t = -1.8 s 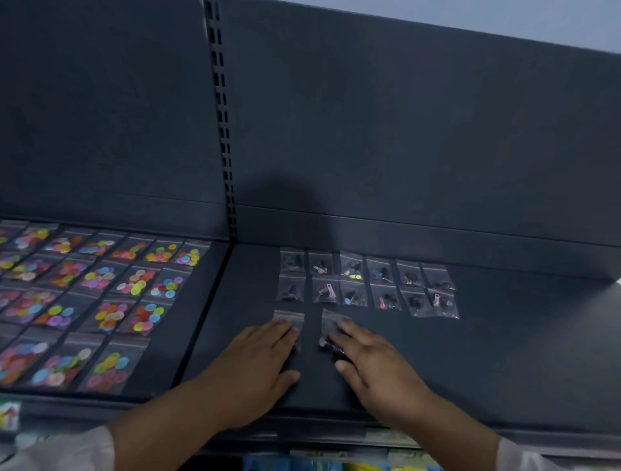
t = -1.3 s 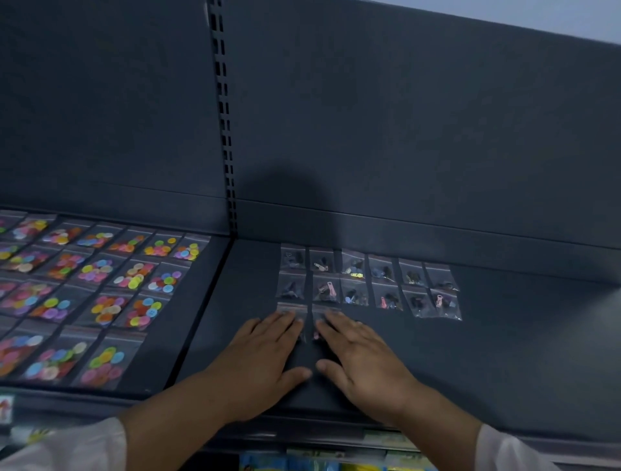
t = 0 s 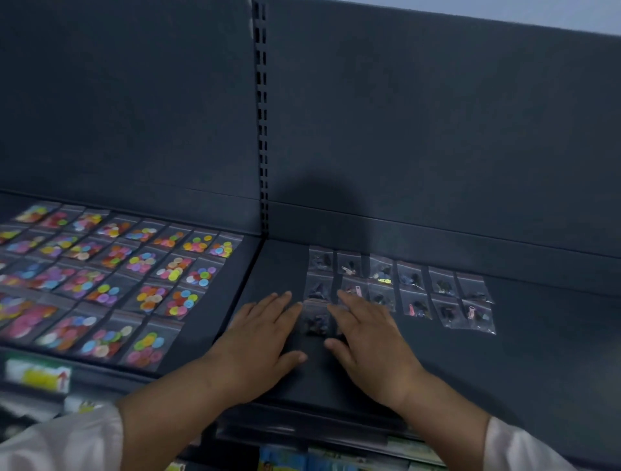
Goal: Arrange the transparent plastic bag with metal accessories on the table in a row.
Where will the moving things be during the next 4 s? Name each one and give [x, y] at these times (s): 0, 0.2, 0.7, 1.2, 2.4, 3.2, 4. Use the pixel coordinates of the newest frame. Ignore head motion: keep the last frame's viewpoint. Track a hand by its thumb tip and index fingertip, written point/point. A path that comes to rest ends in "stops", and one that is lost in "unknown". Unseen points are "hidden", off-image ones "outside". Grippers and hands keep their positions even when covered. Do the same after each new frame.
left hand: [313, 348]/[304, 290] [272, 339]/[265, 280] outside/[32, 295] outside outside outside outside
right hand: [324, 335]/[326, 294] [292, 333]/[291, 291] [111, 333]/[118, 289] outside outside outside outside

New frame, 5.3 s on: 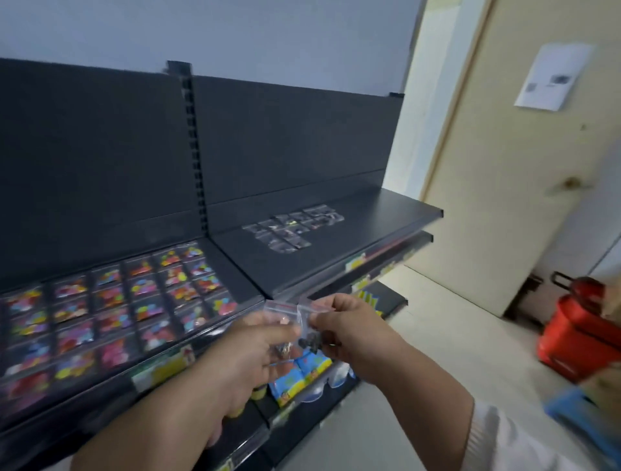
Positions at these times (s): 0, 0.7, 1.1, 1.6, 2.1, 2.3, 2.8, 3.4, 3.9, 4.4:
small clear bag of metal accessories: [281, 330] [331, 250] [314, 236] [320, 237] [315, 240] stops
small clear bag of metal accessories: [310, 328] [355, 247] [341, 236] [332, 235] [329, 232] stops
left hand: [303, 333]/[296, 323] [334, 241]/[337, 241] [315, 227]/[321, 223] [326, 228]/[319, 217] [339, 240]/[324, 228] [345, 235]/[323, 228] [349, 231]/[321, 228] [347, 226]/[317, 219] [288, 239]/[252, 226] [111, 376]/[16, 354]
right hand: [306, 321]/[310, 313] [358, 239]/[359, 234] [344, 228]/[343, 224] [343, 220]/[333, 215] [348, 233]/[329, 229] [349, 231]/[328, 229] [351, 226]/[325, 228] [348, 213]/[323, 219] [297, 231]/[273, 233] [141, 331]/[106, 322]

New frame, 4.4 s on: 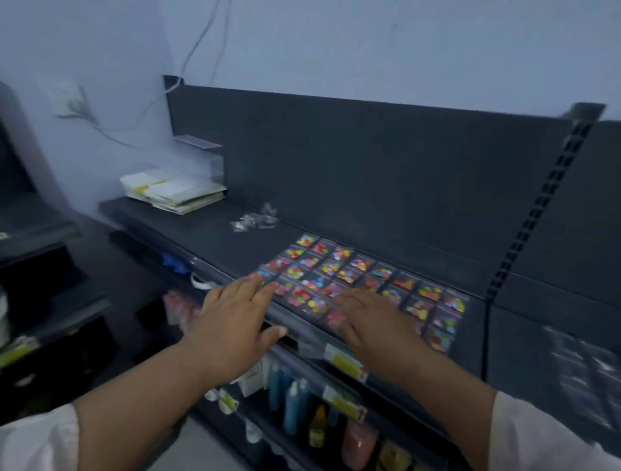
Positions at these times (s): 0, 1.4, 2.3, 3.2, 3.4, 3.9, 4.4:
small clear bag of metal accessories: hidden [243, 220] [245, 210] [399, 305] [482, 376] outside outside
small clear bag of metal accessories: hidden [249, 193] [247, 181] [405, 302] [519, 410] outside outside
left hand: [291, 320]/[281, 269] [243, 215]/[237, 212] [244, 206]/[245, 202] [409, 297]/[418, 297] [505, 387]/[508, 380] outside outside
right hand: [331, 315]/[328, 292] [260, 213]/[266, 210] [269, 199]/[267, 198] [411, 328]/[423, 318] [523, 431]/[532, 432] outside outside

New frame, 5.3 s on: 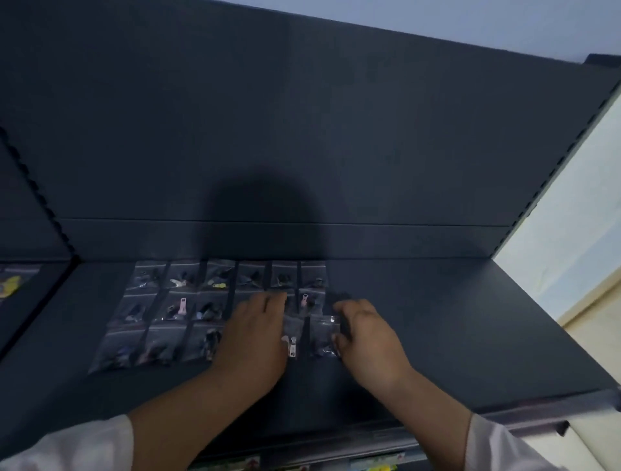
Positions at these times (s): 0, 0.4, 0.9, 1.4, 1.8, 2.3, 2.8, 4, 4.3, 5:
small clear bag of metal accessories: [324, 336] [316, 336] [310, 338] [315, 342] [316, 340] stops
left hand: [283, 337]/[286, 289] [300, 364]/[299, 319] [306, 354]/[301, 311] [298, 353]/[294, 313] [253, 339]/[244, 289] outside unknown
right hand: [339, 331]/[333, 305] [326, 354]/[310, 333] [295, 320]/[298, 303] [298, 318]/[305, 326] [276, 322]/[272, 291] [76, 381]/[85, 327] unknown

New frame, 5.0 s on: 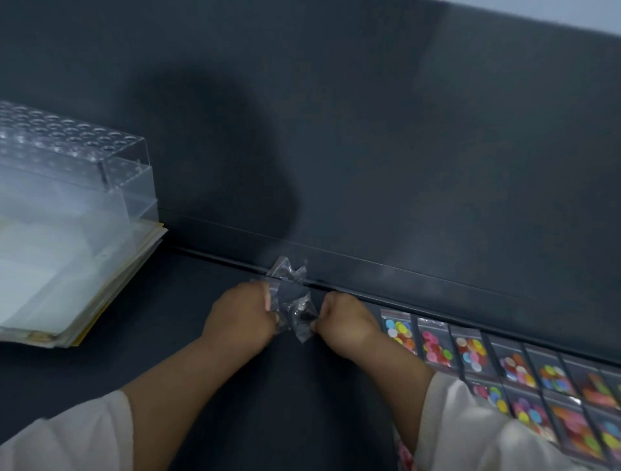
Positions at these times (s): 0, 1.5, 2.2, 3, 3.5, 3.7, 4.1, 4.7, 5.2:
small clear bag of metal accessories: [273, 303] hidden outside outside outside outside outside outside hidden
small clear bag of metal accessories: [303, 317] hidden outside outside outside outside outside hidden hidden

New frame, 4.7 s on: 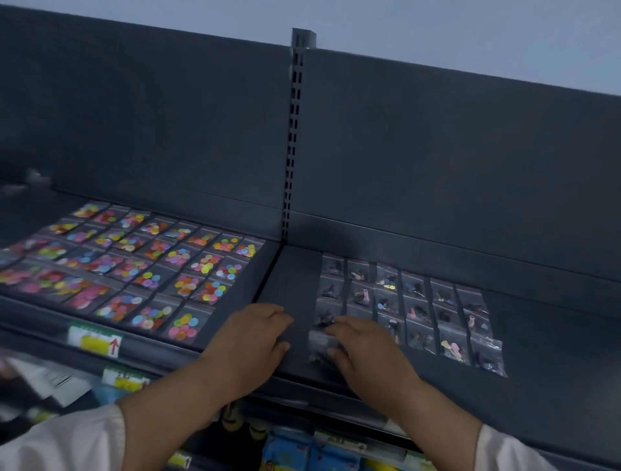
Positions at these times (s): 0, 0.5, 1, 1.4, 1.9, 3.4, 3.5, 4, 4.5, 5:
small clear bag of metal accessories: [12, 189] [12, 189] [12, 189] [12, 189] [12, 189] outside outside [15, 183] [13, 278] [139, 409]
small clear bag of metal accessories: [37, 180] [37, 180] [37, 180] [37, 180] [37, 180] [21, 165] [20, 166] [11, 182] [14, 283] [136, 449]
left hand: [295, 333]/[302, 302] [121, 328]/[133, 295] outside outside outside outside outside [8, 181]/[15, 178] outside [100, 422]/[111, 404]
right hand: [328, 344]/[322, 322] [193, 319]/[193, 291] outside outside outside [19, 176]/[20, 167] [11, 179]/[16, 163] [11, 183]/[6, 176] [21, 277]/[21, 271] [143, 416]/[143, 414]

